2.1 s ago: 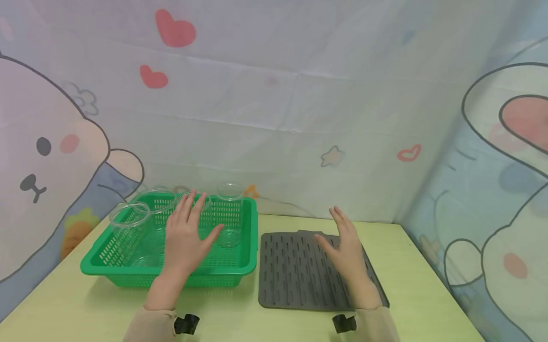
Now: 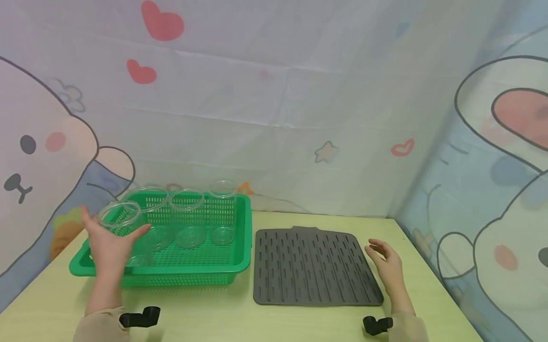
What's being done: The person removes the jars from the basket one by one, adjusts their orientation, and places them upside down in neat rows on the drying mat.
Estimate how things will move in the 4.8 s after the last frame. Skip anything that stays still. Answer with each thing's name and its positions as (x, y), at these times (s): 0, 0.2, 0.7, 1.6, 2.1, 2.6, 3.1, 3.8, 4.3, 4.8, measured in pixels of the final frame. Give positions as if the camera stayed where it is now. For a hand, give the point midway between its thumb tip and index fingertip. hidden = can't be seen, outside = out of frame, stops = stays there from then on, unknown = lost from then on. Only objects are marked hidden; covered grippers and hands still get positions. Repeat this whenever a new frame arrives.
tall clear plastic jar: (129, 237) (129, 237) (128, 237) (128, 231) (152, 217) (169, 214) (207, 211) (238, 212) (259, 216) (271, 224)
left hand: (123, 210) (124, 213) (129, 222) (129, 212) (158, 200) (187, 199) (229, 201) (260, 205) (280, 211) (290, 222)
right hand: (360, 237) (361, 239) (361, 245) (360, 248) (359, 249) (359, 248) (357, 234) (337, 221) (319, 223) (309, 225)

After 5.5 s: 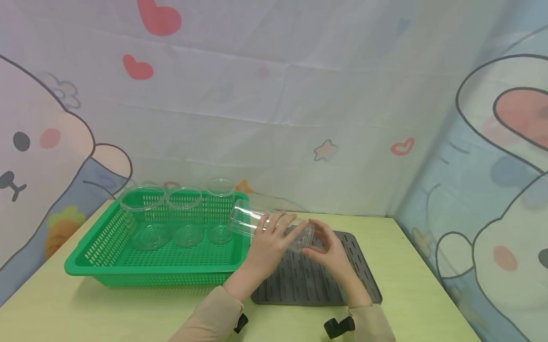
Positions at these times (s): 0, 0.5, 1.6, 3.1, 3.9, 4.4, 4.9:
tall clear plastic jar: (272, 227) (274, 227) (294, 218) (288, 220) (301, 219) (309, 220) (322, 221)
left hand: (293, 226) (293, 226) (237, 194) (254, 206) (268, 203) (285, 203) (306, 204)
right hand: (302, 230) (305, 228) (320, 223) (317, 224) (330, 224) (351, 231) (359, 243)

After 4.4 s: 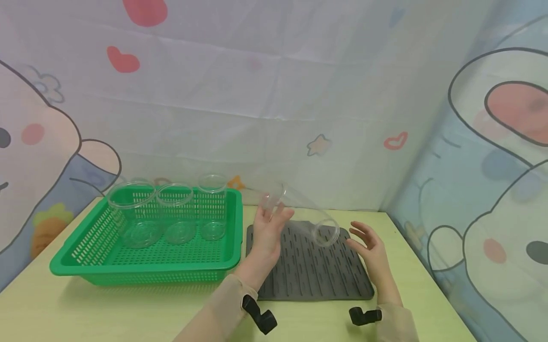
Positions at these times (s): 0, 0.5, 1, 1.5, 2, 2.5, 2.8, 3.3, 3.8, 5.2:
tall clear plastic jar: (302, 216) (315, 217) (328, 215) (332, 216) (336, 219) (341, 218) stops
left hand: (278, 199) (299, 200) (316, 199) (324, 198) (330, 200) (337, 197) (340, 197) (337, 197) (328, 195) (208, 184)
right hand: (344, 226) (352, 238) (355, 244) (357, 245) (357, 245) (356, 245) (356, 245) (356, 245) stops

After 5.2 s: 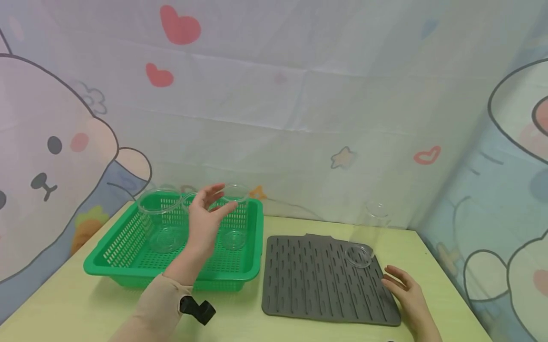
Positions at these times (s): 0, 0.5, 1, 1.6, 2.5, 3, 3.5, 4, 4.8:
wide clear plastic jar: (164, 219) (164, 219) (164, 219) (164, 219) (163, 219) (161, 217) (155, 204) (166, 189) (216, 215)
left hand: (231, 192) (178, 189) (157, 193) (153, 204) (159, 206) (155, 202) (153, 190) (170, 185) (235, 214)
right hand: (377, 266) (376, 266) (376, 266) (376, 265) (376, 265) (376, 265) (376, 264) (373, 254) (346, 235)

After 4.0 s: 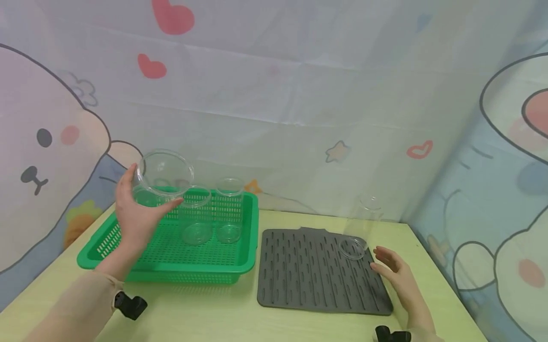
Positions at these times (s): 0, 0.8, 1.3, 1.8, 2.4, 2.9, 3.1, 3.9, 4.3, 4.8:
wide clear plastic jar: (160, 183) (211, 209) (247, 223) (269, 230) (270, 231) (278, 229) (284, 227) (292, 223) (288, 223) (286, 224)
left hand: (165, 180) (230, 208) (266, 225) (283, 234) (284, 236) (291, 247) (287, 240) (239, 202) (252, 207) (255, 210)
right hand: (366, 247) (340, 229) (314, 228) (301, 233) (297, 234) (302, 232) (306, 230) (317, 225) (312, 227) (311, 227)

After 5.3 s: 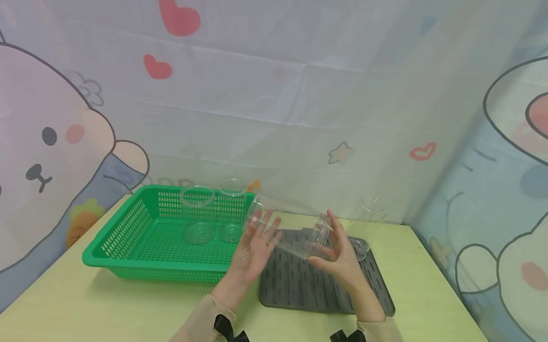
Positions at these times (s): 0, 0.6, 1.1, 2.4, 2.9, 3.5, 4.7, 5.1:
wide clear plastic jar: (289, 225) (295, 224) (302, 222) (319, 226) (324, 229) (327, 230) stops
left hand: (257, 211) (263, 210) (273, 204) (311, 210) (317, 211) (321, 212) stops
right hand: (313, 228) (318, 228) (335, 230) (368, 255) (370, 258) stops

